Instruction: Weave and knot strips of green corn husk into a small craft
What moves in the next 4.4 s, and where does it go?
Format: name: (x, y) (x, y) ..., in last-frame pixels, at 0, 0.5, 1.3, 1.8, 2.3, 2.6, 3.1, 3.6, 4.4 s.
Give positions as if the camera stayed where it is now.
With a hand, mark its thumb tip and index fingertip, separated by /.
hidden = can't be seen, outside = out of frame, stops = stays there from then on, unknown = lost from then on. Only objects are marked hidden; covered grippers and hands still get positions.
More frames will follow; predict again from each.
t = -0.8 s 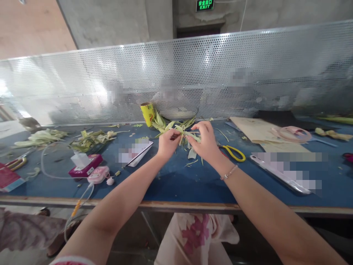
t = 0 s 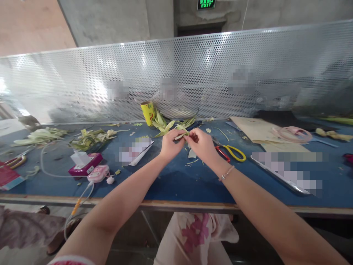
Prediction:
left hand: (184, 138)/(187, 135) (186, 132)/(184, 137) (183, 129)/(179, 137) (184, 131)/(181, 138) (189, 135)/(187, 137) (189, 137)/(187, 136) (185, 139)/(187, 138) stops

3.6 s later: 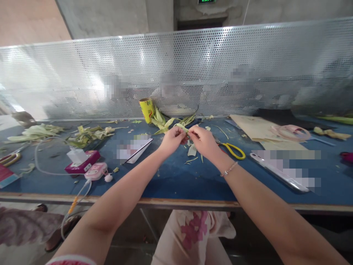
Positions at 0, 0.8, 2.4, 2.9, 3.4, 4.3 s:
left hand: (188, 133)/(184, 136) (188, 136)/(184, 136) (183, 125)/(177, 135) (188, 130)/(176, 138) (185, 126)/(182, 133) (184, 126)/(181, 135)

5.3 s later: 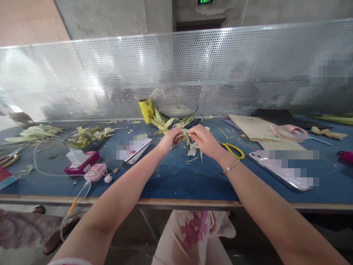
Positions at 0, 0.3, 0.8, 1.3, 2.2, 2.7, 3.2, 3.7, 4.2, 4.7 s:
left hand: (183, 125)/(181, 136) (187, 130)/(184, 136) (184, 126)/(180, 135) (182, 128)/(179, 135) (181, 125)/(177, 133) (179, 128)/(175, 130) (181, 126)/(179, 133) (183, 127)/(182, 132) (189, 131)/(186, 134) (184, 130)/(184, 134)

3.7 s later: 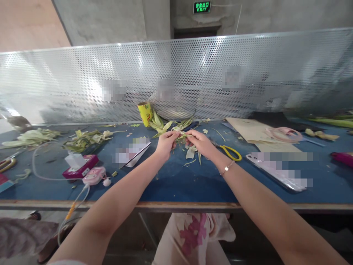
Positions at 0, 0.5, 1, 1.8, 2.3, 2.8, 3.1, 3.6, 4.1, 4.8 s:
left hand: (181, 131)/(180, 135) (187, 134)/(185, 137) (182, 134)/(182, 137) (190, 142)/(184, 140) (190, 141)/(186, 139) (190, 140)/(188, 140) (189, 141)/(189, 140) (184, 136)/(186, 139) (183, 132)/(183, 134) (185, 133)/(181, 137)
right hand: (187, 137)/(184, 138) (186, 136)/(187, 141) (185, 138)/(187, 141) (190, 135)/(186, 132) (187, 135)/(186, 132) (188, 135)/(189, 130) (187, 135)/(189, 131) (189, 133)/(190, 127) (185, 137)/(186, 132) (186, 138)/(187, 133)

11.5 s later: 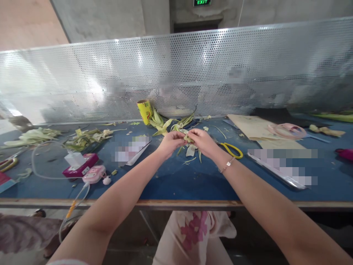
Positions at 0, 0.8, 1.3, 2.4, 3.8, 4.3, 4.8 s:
right hand: (184, 133)/(187, 136) (185, 132)/(189, 134) (185, 132)/(190, 134) (189, 128)/(189, 133) (186, 128)/(191, 136) (188, 129)/(191, 135) (191, 129)/(193, 133)

